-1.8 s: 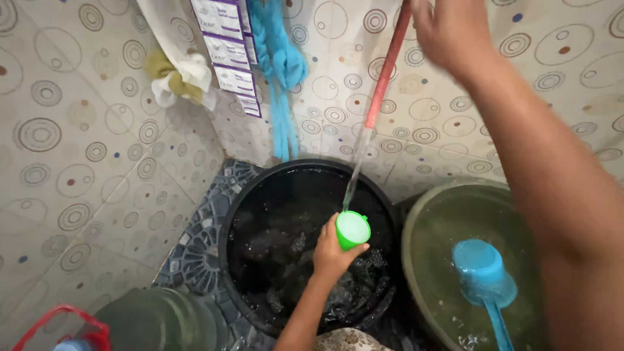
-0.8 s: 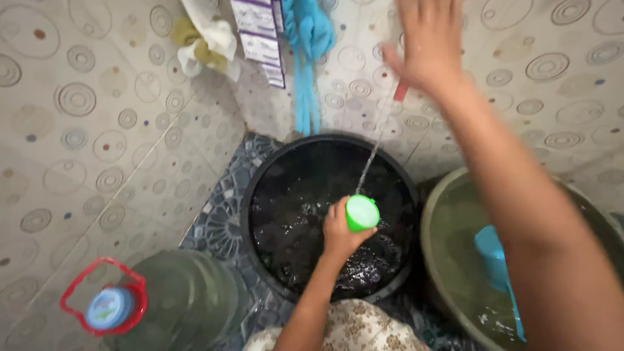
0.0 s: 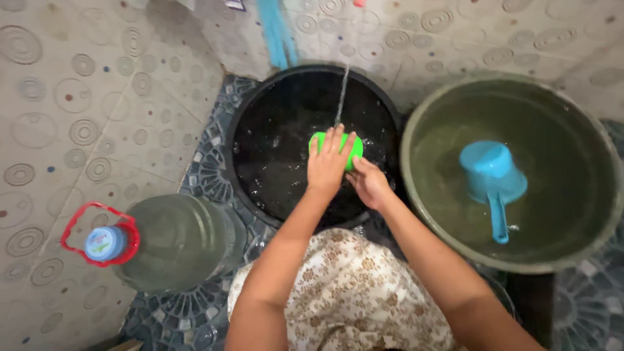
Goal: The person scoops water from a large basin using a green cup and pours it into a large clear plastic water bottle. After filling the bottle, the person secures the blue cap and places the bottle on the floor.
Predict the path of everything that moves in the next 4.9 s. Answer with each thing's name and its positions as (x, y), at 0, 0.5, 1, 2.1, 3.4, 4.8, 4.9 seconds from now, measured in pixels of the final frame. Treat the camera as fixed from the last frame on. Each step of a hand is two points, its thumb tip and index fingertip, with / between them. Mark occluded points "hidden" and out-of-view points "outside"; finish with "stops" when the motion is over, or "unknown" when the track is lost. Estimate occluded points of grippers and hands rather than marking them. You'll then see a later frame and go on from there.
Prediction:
green plastic cup: (341, 149) (374, 159) (426, 180) (467, 153) stops
left hand: (343, 158)/(351, 130) (385, 172)/(354, 136) (425, 193)/(397, 161) (419, 217)/(417, 205) (458, 249)/(454, 238) (433, 292)/(447, 285) (437, 295)/(447, 288)
right hand: (357, 157)/(346, 152) (406, 168)/(409, 158) (453, 213)/(464, 192) (433, 228)/(453, 209) (453, 243)/(461, 227) (424, 311)/(424, 300) (425, 306)/(428, 296)

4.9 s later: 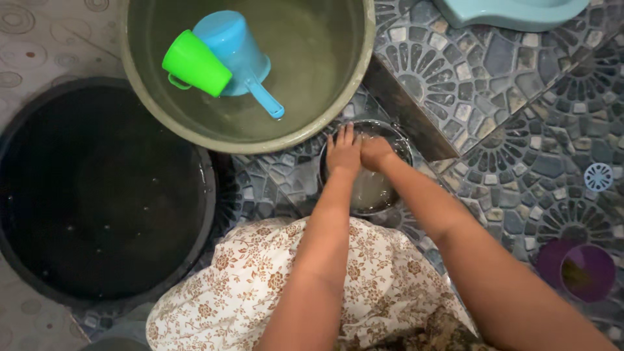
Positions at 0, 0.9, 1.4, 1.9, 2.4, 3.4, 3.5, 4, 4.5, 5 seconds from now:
blue plastic water dipper: (232, 52) (232, 52) (232, 52) (232, 52) (232, 52) (232, 52) (232, 52) (232, 52) (232, 52) (149, 90)
brown pot with black rim: (368, 169) (363, 169) (365, 163) (375, 158) (431, 134) (511, 74) (515, 70) (413, 51) stops
left hand: (355, 146)/(359, 131) (327, 155)/(315, 144) (331, 153)/(310, 143) (336, 147)/(315, 136) (376, 113)/(358, 110) (430, 84)/(429, 56) (438, 80)/(433, 47) (418, 62)/(413, 35) (239, 89)/(208, 71) (196, 90)/(192, 100)
right hand: (362, 155)/(359, 144) (368, 181)/(367, 174) (397, 164)/(408, 147) (409, 156)/(416, 142) (476, 128)/(486, 115) (542, 71)/(558, 61) (544, 67)/(560, 58) (562, 66)/(574, 55) (437, 69)/(433, 65) (317, 89)/(313, 84)

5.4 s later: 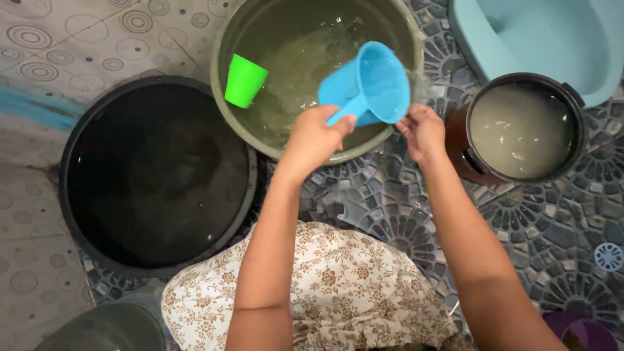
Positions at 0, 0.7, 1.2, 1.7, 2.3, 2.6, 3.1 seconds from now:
blue plastic water dipper: (366, 86) (311, 62) (275, 102) (272, 141) stops
left hand: (351, 119)/(347, 124) (321, 116)/(320, 116) (283, 129)/(274, 106) (263, 146)/(247, 144) (219, 179)/(207, 178) (211, 190)/(197, 185) (65, 288)/outside
right hand: (413, 110)/(409, 104) (389, 126)/(388, 122) (339, 121)/(330, 110) (302, 153)/(296, 128) (263, 183)/(256, 173) (246, 187)/(239, 178) (129, 272)/(112, 258)

